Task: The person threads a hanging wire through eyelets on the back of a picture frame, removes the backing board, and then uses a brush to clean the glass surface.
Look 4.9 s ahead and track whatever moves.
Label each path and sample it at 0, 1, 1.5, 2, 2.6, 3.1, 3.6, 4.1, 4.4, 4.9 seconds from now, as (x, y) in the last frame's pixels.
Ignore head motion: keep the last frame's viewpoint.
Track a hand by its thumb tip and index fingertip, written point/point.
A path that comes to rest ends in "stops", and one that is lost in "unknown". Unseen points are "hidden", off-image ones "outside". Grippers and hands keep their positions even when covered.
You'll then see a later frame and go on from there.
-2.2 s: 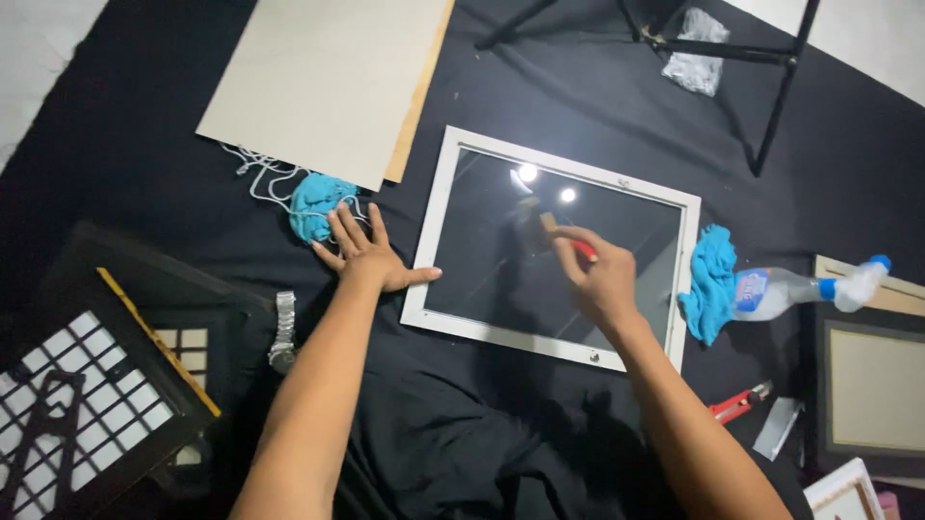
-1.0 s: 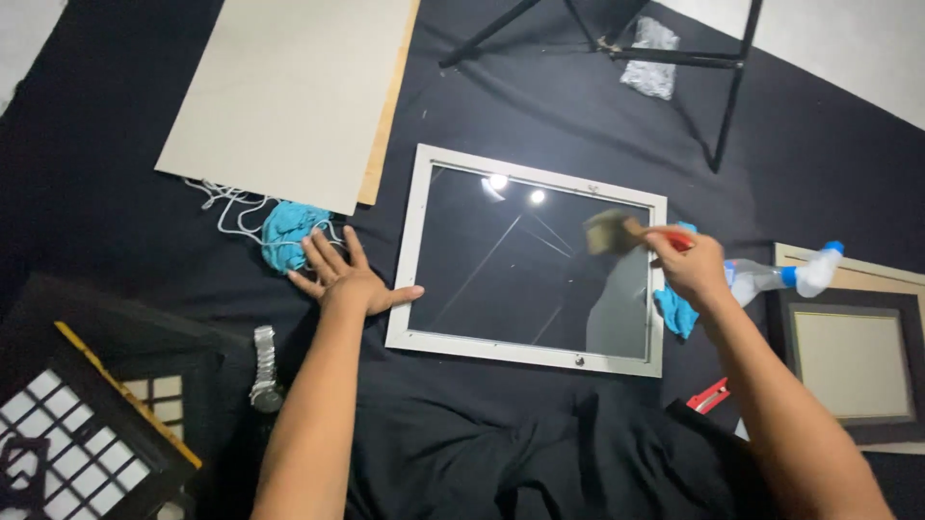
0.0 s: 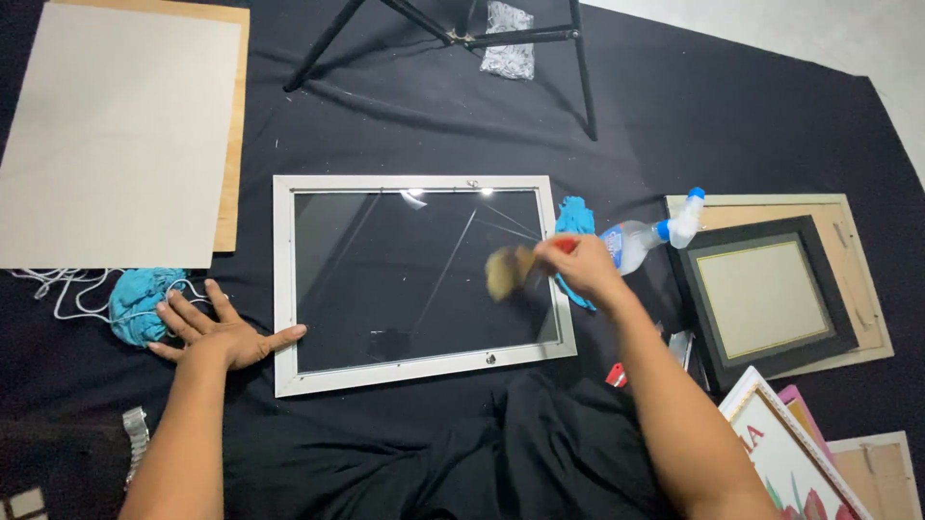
paintbrush with red-tipped wooden handle: (530, 260) (550, 188) (547, 225) (462, 326) (528, 398) (515, 427) (500, 368) (488, 326) (419, 332) (434, 311)
left hand: (301, 326)/(204, 286) (299, 329)/(203, 288) (297, 331)/(199, 292) (320, 337)/(242, 279) (424, 434)/(412, 420) (502, 457)/(485, 398) (515, 381)/(512, 350) (508, 331)/(499, 307) (443, 337)/(437, 321) (445, 316)/(434, 299)
right hand: (549, 243)/(547, 246) (557, 203)/(556, 195) (545, 223)/(552, 225) (475, 328)/(476, 321) (531, 405)/(528, 386) (515, 432)/(513, 431) (476, 425)/(477, 406) (435, 304)/(424, 312) (460, 276)/(450, 279) (509, 263)/(493, 263)

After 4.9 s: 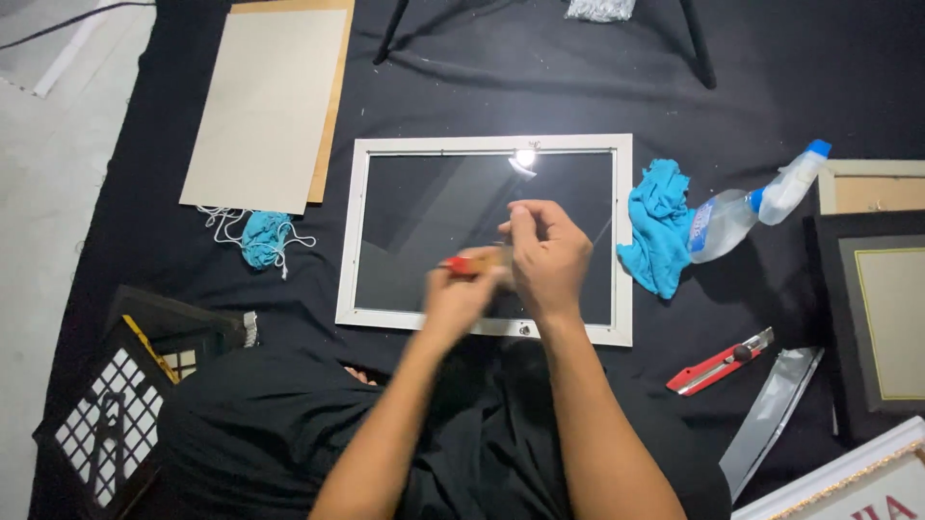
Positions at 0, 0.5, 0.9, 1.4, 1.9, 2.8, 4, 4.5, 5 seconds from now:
paintbrush with red-tipped wooden handle: (487, 264) (379, 226) (519, 227) (372, 203) (571, 176) (569, 162) (386, 165) (455, 282) (481, 321)
left hand: (497, 270)/(489, 252) (386, 227)/(386, 220) (535, 236)/(532, 232) (385, 205)/(376, 195) (565, 192)/(571, 175) (581, 167)/(574, 150) (394, 170)/(387, 161) (452, 299)/(444, 302) (486, 341)/(479, 317)
right hand: (523, 212)/(508, 212) (518, 222)/(517, 220) (512, 215)/(544, 197) (499, 228)/(524, 213) (494, 211)/(529, 199) (520, 198)/(533, 197) (557, 180)/(543, 193) (431, 292)/(444, 271) (488, 284)/(495, 287)

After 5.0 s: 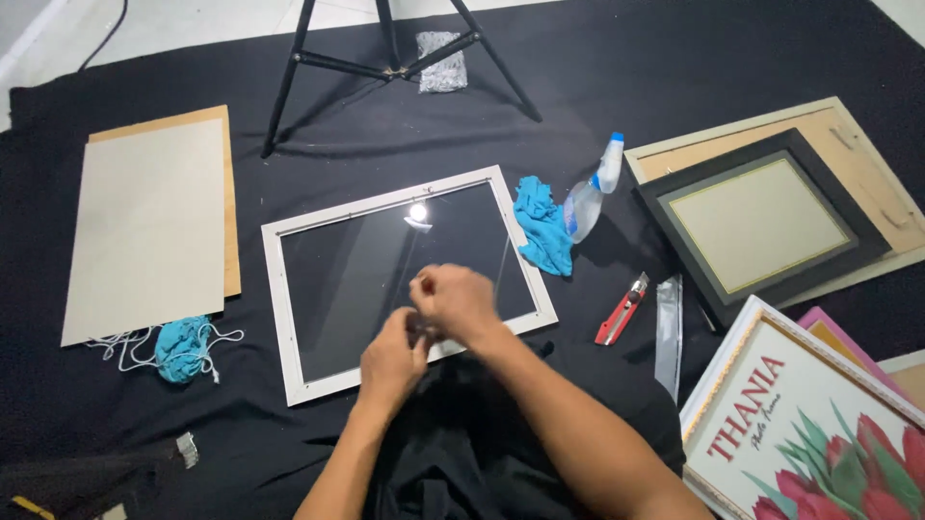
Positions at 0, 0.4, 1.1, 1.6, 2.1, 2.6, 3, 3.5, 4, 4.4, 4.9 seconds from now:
paintbrush with red-tipped wooden handle: (421, 321) (418, 307) (413, 282) (460, 278) (446, 259) (417, 323) (451, 299) (422, 287) (396, 276) (393, 271) (401, 241)
left hand: (429, 339)/(418, 323) (509, 392)/(504, 391) (516, 392)/(515, 380) (530, 397)/(526, 379) (520, 389)/(514, 377) (424, 317)/(416, 307) (479, 292)/(466, 277) (433, 312)/(429, 305) (414, 281)/(399, 296) (409, 267)/(387, 280) (416, 239)/(409, 243)
right hand: (417, 284)/(423, 288) (481, 249)/(491, 252) (407, 290)/(417, 288) (449, 275)/(461, 280) (445, 260)/(455, 266) (418, 304)/(427, 299) (363, 319)/(369, 307) (422, 263)/(418, 274) (481, 222)/(470, 231) (471, 230)/(467, 238) (482, 223)/(474, 230)

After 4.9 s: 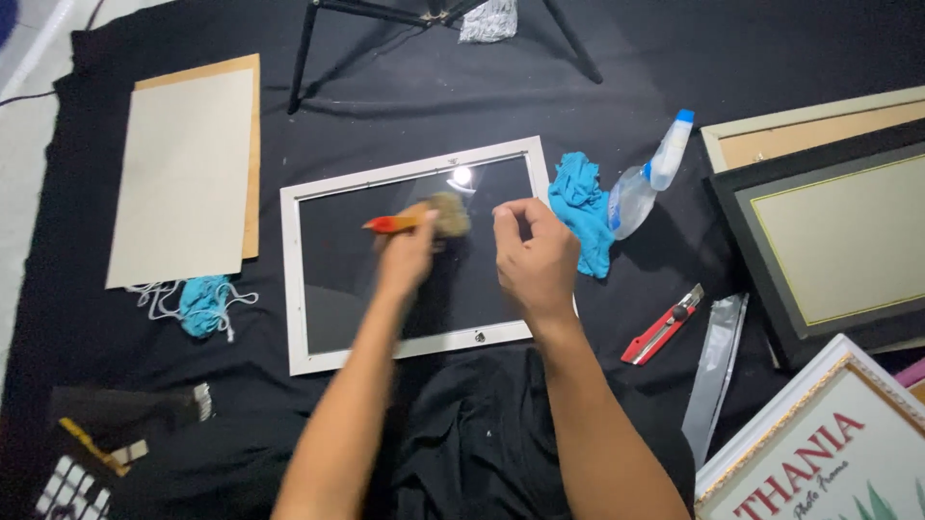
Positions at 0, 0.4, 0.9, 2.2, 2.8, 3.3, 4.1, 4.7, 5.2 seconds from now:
paintbrush with red-tipped wooden handle: (418, 220) (362, 223) (449, 169) (366, 197) (390, 353) (455, 294) (404, 295) (392, 316) (342, 316)
left hand: (434, 218)/(428, 221) (369, 225)/(361, 242) (460, 172)/(447, 179) (374, 199)/(361, 210) (404, 367)/(397, 358) (450, 390)/(430, 338) (458, 410)/(458, 364) (411, 350)/(385, 283) (347, 324)/(342, 294)
right hand: (505, 217)/(495, 225) (498, 206)/(489, 220) (552, 192)/(554, 183) (551, 198)/(551, 189) (371, 376)/(379, 328) (459, 285)/(481, 299) (416, 294)/(418, 293) (397, 316)/(404, 310) (416, 288)/(437, 268)

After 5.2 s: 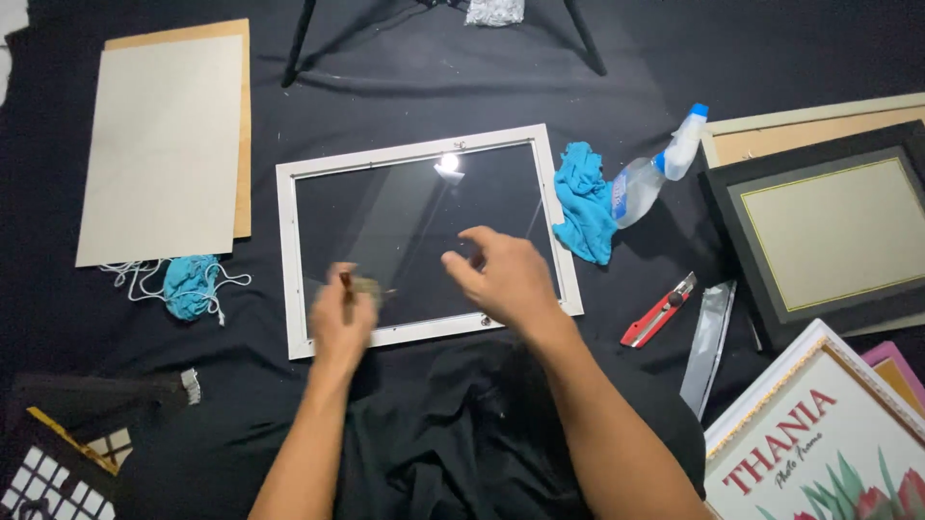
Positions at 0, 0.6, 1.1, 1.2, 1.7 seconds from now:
paintbrush with red-tipped wooden handle: (354, 290) (388, 315) (205, 312) (198, 314) (179, 366)
blue cleaning cloth: (582, 201) (582, 201) (584, 185) (583, 181) (590, 178)
left hand: (358, 299)/(351, 269) (400, 336)/(382, 343) (229, 292)/(218, 301) (226, 291)/(206, 307) (285, 278)/(272, 245)
right hand: (449, 254)/(463, 238) (546, 206)/(565, 188) (556, 211)/(592, 195) (560, 213)/(592, 199) (624, 178)/(617, 169)

